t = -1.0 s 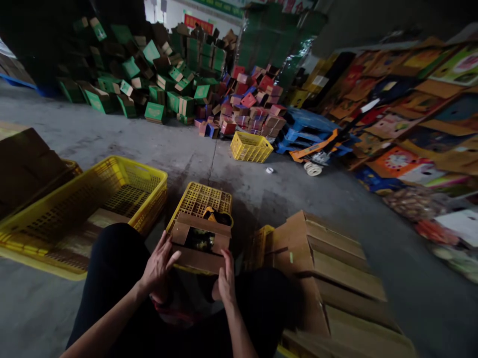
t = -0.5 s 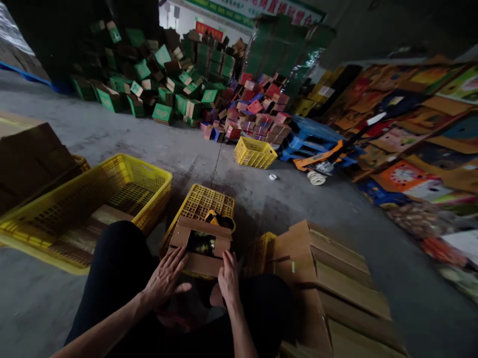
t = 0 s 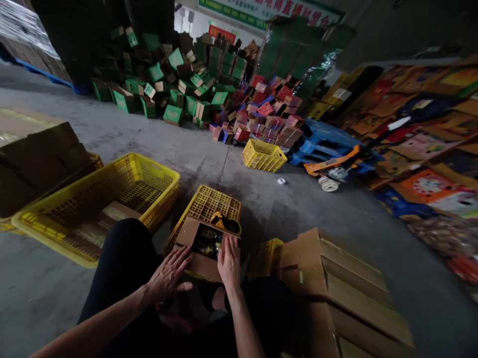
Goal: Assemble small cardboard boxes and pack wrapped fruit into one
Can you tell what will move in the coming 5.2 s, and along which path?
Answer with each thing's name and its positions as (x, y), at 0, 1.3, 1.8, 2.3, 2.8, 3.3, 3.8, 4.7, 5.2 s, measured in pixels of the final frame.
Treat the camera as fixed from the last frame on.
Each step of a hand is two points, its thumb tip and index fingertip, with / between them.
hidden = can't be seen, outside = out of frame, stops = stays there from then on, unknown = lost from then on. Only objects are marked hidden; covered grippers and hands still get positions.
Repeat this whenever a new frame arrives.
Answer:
small brown cardboard box: (205, 250) (208, 245) (208, 244) (209, 243) (205, 241) (205, 240) (204, 240) (208, 248) (209, 243)
left hand: (190, 289)/(193, 256) (190, 286)/(194, 255) (195, 276)/(197, 250) (203, 243)/(201, 239) (181, 228)/(183, 222) (178, 237)/(188, 233) unknown
right hand: (221, 249)/(225, 236) (224, 210)/(226, 219) (223, 213)/(223, 212) (223, 214)/(225, 213) (224, 213)/(226, 213) (226, 213)/(229, 210) (211, 253)/(215, 258) (234, 253)/(232, 254) (226, 247)/(220, 241)

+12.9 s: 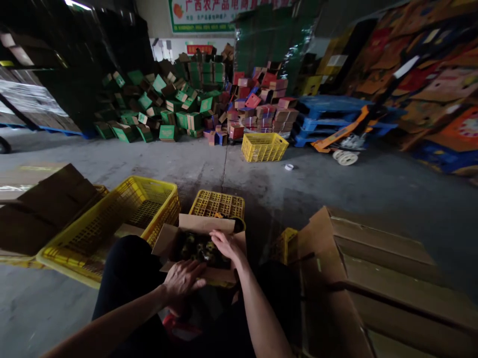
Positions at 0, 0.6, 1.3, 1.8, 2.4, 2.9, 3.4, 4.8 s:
right hand: (215, 238)/(208, 235) (227, 244)/(221, 245) (233, 245)/(233, 235) (228, 241)/(231, 241) (228, 240)/(230, 239) (233, 238)/(234, 237) (233, 238)/(233, 239) (220, 244)/(221, 235)

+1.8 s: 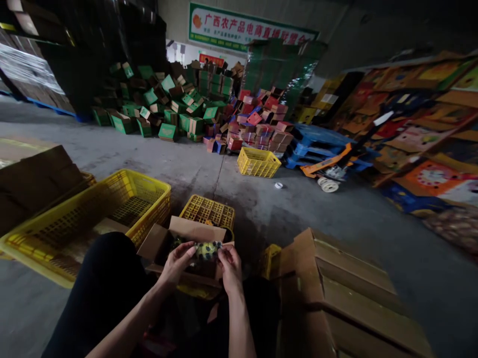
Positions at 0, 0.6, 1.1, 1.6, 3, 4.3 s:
left hand: (194, 248)/(195, 244) (191, 245)/(192, 249) (195, 248)/(198, 243) (196, 247)/(195, 255) (193, 248)/(195, 241) (189, 245)/(185, 247)
right hand: (219, 250)/(221, 251) (219, 249)/(220, 249) (224, 248)/(225, 247) (225, 248)/(223, 249) (212, 253)/(212, 243) (213, 252)/(212, 246)

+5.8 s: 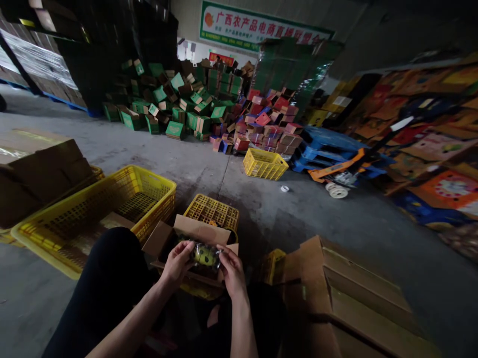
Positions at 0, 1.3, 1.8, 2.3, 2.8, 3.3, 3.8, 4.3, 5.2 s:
left hand: (193, 243)/(191, 247) (199, 249)/(201, 246) (203, 253)/(198, 235) (199, 247)/(202, 243) (197, 244)/(199, 253) (198, 242)/(201, 255) (209, 259)/(208, 245) (200, 248)/(198, 241) (204, 254)/(201, 249)
right hand: (220, 254)/(219, 246) (223, 253)/(226, 238) (218, 254)/(217, 246) (223, 253)/(218, 247) (222, 252)/(216, 258) (218, 254)/(216, 246) (224, 250)/(219, 247) (220, 260)/(222, 236) (220, 251)/(221, 243)

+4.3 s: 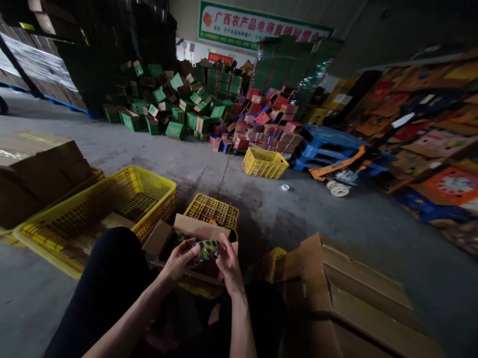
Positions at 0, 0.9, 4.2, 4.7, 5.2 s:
left hand: (199, 246)/(198, 240) (203, 252)/(200, 248) (197, 268)/(188, 268) (203, 285)/(211, 276) unknown
right hand: (219, 257)/(222, 234) (219, 249)/(220, 241) (221, 255)/(216, 252) (214, 259)/(206, 243) (214, 248)/(208, 238)

